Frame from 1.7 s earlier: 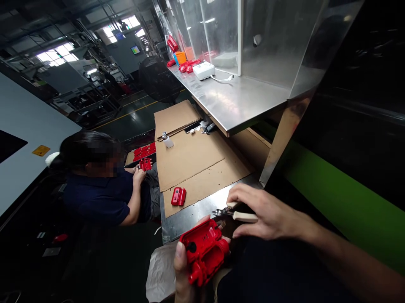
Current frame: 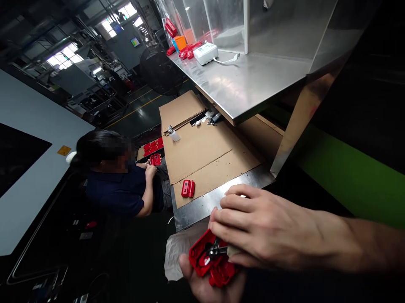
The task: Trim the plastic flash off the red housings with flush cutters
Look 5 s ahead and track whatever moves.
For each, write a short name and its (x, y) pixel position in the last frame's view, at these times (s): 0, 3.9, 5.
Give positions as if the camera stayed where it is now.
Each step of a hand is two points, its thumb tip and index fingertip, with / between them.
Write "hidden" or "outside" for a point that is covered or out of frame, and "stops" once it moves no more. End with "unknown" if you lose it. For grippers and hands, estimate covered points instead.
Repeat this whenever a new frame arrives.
red plastic housing: (210, 259) (229, 217) (189, 194)
flush cutters with cream handles: (225, 249) (241, 175) hidden
left hand: (182, 250)/(196, 247) (242, 241)/(232, 199) (188, 203)/(193, 189)
right hand: (226, 257)/(216, 232) (242, 178)/(240, 171) unknown

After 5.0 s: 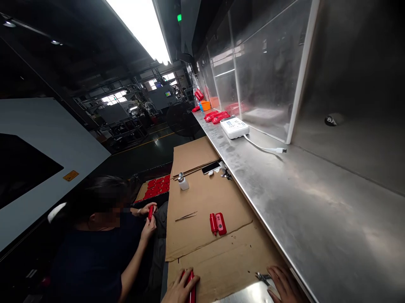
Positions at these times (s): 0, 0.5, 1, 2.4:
red plastic housing: (190, 286) outside hidden hidden

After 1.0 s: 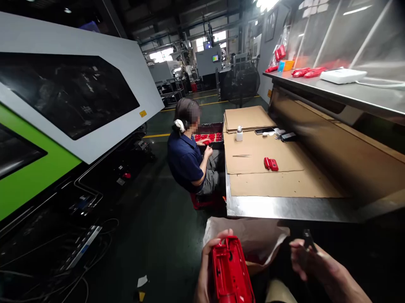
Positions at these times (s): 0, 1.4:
red plastic housing: (230, 273) (242, 299)
flush cutters with cream handles: (309, 243) outside
left hand: (219, 262)/(216, 245) (243, 299)/(233, 256)
right hand: (320, 253)/(291, 246) outside/(261, 277)

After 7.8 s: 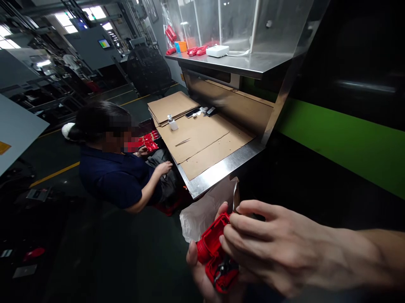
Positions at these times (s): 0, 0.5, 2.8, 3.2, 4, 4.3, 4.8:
red plastic housing: (216, 252) (219, 253) (223, 248) (202, 252) (197, 234) (199, 226) (224, 230)
flush cutters with cream handles: (227, 268) (228, 269) (252, 279) (296, 196) (292, 188) (285, 187) (268, 216)
left hand: (193, 235)/(216, 215) (196, 238)/(213, 216) (214, 268)/(206, 214) (169, 278)/(187, 226) (158, 257)/(193, 206) (159, 241)/(199, 203) (186, 228)/(217, 202)
right hand: (237, 269)/(227, 250) (237, 270)/(229, 249) (236, 287)/(242, 277) (305, 203)/(297, 195) (286, 188)/(290, 191) (285, 192)/(284, 186) (272, 227)/(258, 197)

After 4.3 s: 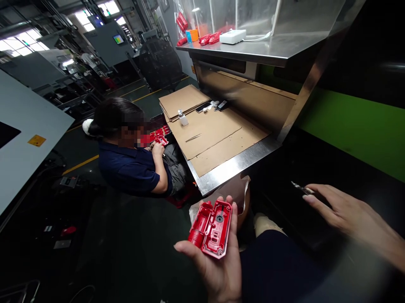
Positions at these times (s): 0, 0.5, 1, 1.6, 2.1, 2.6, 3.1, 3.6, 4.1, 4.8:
red plastic housing: (211, 229) (237, 238) (254, 264) (258, 270) (259, 272) (259, 271) (257, 265) (258, 259) (255, 259) (258, 262)
flush cutters with cream handles: (306, 191) (289, 227) (273, 275) (276, 277) (276, 277) (276, 276) (272, 273) (268, 266) (276, 258) (272, 272)
left hand: (170, 243)/(209, 204) (198, 232)/(230, 205) (218, 233)/(253, 214) (220, 237)/(257, 215) (221, 237)/(260, 219) (223, 238)/(261, 218) (223, 231)/(261, 216) (223, 223)/(262, 214) (219, 228)/(255, 216) (225, 230)/(262, 217)
right hand: (306, 197)/(304, 190) (293, 239)/(277, 205) (284, 293)/(255, 244) (289, 301)/(258, 247) outside/(261, 250) (286, 293)/(259, 248) (280, 292)/(256, 245) (271, 270)/(256, 245) (280, 267)/(264, 234) (278, 282)/(254, 240)

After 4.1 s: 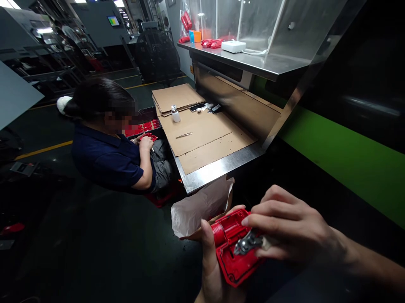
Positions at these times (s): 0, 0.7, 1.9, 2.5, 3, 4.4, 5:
flush cutters with cream handles: (254, 242) (249, 254) (248, 256) (247, 252) (251, 232) (250, 254) (251, 254)
left hand: (204, 217)/(238, 209) (210, 219)/(245, 209) (210, 218)/(243, 207) (214, 216)/(248, 209) (209, 216)/(242, 208) (204, 222)/(230, 206) (208, 223)/(230, 206)
right hand: (257, 250)/(246, 221) (254, 265)/(236, 227) (258, 252)/(237, 230) (265, 248)/(239, 231) (254, 246)/(243, 221) (255, 270)/(239, 236) (254, 266)/(242, 237)

